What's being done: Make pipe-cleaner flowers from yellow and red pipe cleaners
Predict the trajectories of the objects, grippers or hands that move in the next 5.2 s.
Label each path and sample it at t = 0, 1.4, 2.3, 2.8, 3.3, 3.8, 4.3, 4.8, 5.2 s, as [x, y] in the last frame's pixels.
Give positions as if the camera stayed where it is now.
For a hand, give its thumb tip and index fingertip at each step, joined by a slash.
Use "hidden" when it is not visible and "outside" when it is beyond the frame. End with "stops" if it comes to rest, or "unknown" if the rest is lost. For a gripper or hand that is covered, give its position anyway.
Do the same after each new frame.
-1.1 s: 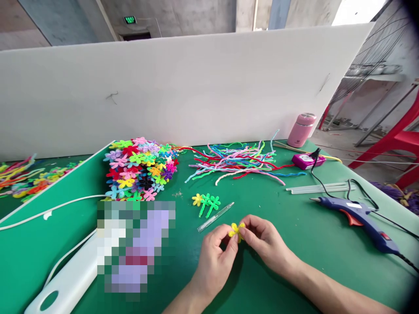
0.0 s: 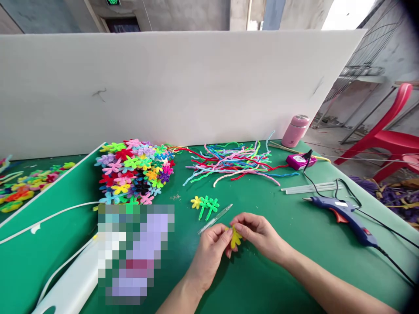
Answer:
yellow pipe-cleaner flower: [235, 236] [232, 222] [230, 222] [230, 227] [231, 231] [233, 228] [194, 199] [195, 201] [202, 205]
left hand: [234, 229]/[235, 242] [229, 225]/[229, 236] [229, 226]/[227, 233] [231, 226]/[231, 237] [231, 229]/[229, 241] [232, 227]/[233, 236] [194, 200]/[194, 209] [194, 206]/[195, 197] [203, 209]/[204, 202]
right hand: [235, 224]/[232, 229] [234, 220]/[236, 229] [237, 216]/[232, 219] [235, 224]/[234, 226] [236, 228]/[234, 229] [239, 222]/[235, 221] [241, 218]/[236, 217] [239, 219]/[234, 219] [237, 221]/[232, 221]

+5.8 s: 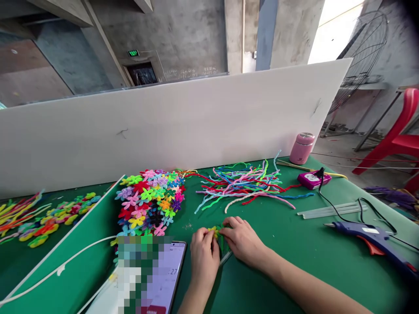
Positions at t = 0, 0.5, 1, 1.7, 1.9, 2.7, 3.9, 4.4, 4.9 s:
red pipe cleaner: hidden hidden hidden hidden hidden hidden [224, 246] [233, 250] [239, 248]
left hand: [211, 238]/[217, 233] [218, 241]/[217, 229] [231, 251]/[232, 236] [230, 253]/[235, 242] [229, 252]/[235, 242] [229, 250]/[235, 242] [222, 241]/[228, 236] [223, 235]/[233, 254] [227, 237]/[236, 254]
right hand: [227, 235]/[218, 234] [236, 235]/[227, 228] [240, 230]/[230, 228] [251, 197]/[245, 191] [248, 199]/[241, 194] [259, 173]/[258, 176] [244, 239]/[242, 248] [265, 223]/[275, 238] [281, 189]/[280, 190]

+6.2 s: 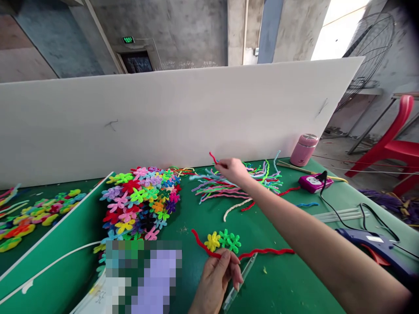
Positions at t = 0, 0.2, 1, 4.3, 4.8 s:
red pipe cleaner: [241, 257] [243, 257] [246, 265] [317, 289] [295, 250]
red pipe cleaner: [215, 161] [231, 161] [244, 140] [286, 240] [286, 240]
right hand: [216, 167]/[219, 173] [227, 143]/[227, 151] [274, 125]/[267, 129] [289, 237]/[280, 225] [257, 202]/[247, 199]

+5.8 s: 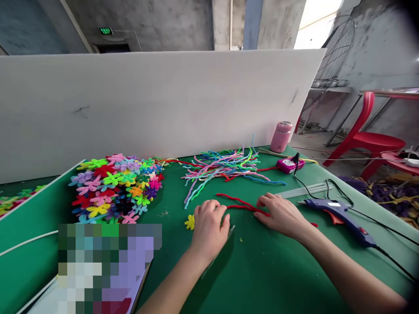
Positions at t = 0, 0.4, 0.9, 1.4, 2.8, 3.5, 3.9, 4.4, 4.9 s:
red pipe cleaner: [257, 210] [257, 210] [257, 197] [257, 203] [253, 199] [262, 202] [281, 217] [249, 205] [234, 201]
clear pen: [229, 232] [221, 241] [209, 252] [196, 265] [197, 257] stops
left hand: [226, 215]/[228, 212] [238, 236]/[242, 234] [242, 245]/[245, 244] [229, 240]/[235, 240] [215, 221]/[222, 227] [237, 231]/[244, 234] [246, 237]/[258, 241] [236, 229]/[241, 240] [245, 235]/[243, 252]
right hand: [257, 212]/[259, 209] [261, 204]/[261, 208] [263, 200]/[259, 197] [264, 203]/[259, 198] [278, 192]/[272, 191] [246, 227]/[231, 229] [243, 236]/[238, 234] [237, 213]/[239, 223] [240, 222]/[234, 218]

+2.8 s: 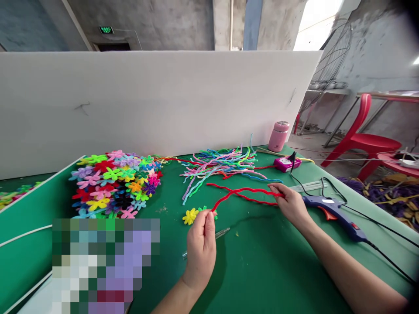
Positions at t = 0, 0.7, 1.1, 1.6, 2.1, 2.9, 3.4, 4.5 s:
red pipe cleaner: [245, 189] [252, 190] [269, 203] [239, 191] [226, 189] [239, 188] [238, 188] [252, 198]
left hand: [212, 215]/[218, 220] [232, 224]/[240, 227] [240, 229]/[252, 233] [231, 222]/[236, 233] [240, 228]/[238, 244] [238, 232]/[242, 250] [241, 237]/[241, 253] [252, 253]/[247, 274]
right hand: [273, 189]/[268, 188] [241, 219]/[227, 223] [238, 229]/[233, 227] [233, 207]/[234, 217] [235, 215]/[230, 212] [237, 219]/[231, 212] [237, 219]/[231, 213] [253, 196]/[253, 187]

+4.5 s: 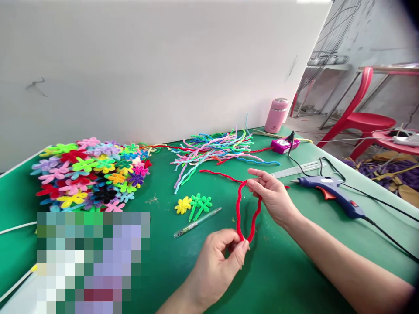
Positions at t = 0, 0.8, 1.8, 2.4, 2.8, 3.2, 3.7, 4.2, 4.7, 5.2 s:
red pipe cleaner: [247, 182] [259, 184] [234, 230] [234, 239] [227, 237] [229, 238] [228, 235] [222, 248] [203, 313] [193, 269]
left hand: [248, 241]/[243, 263] [263, 260]/[250, 277] [232, 221]/[250, 227] [231, 221]/[239, 235] [229, 219]/[237, 229] [232, 221]/[241, 235] [232, 224]/[241, 237] [232, 228]/[238, 247] [248, 248]/[248, 276] [249, 268]/[255, 288]
right hand: [249, 180]/[248, 171] [258, 174]/[260, 165] [229, 214]/[229, 206] [228, 215]/[227, 210] [230, 216]/[223, 205] [231, 217]/[224, 206] [235, 205]/[227, 202] [237, 228]/[226, 227] [252, 251]/[262, 260] [258, 252]/[266, 266]

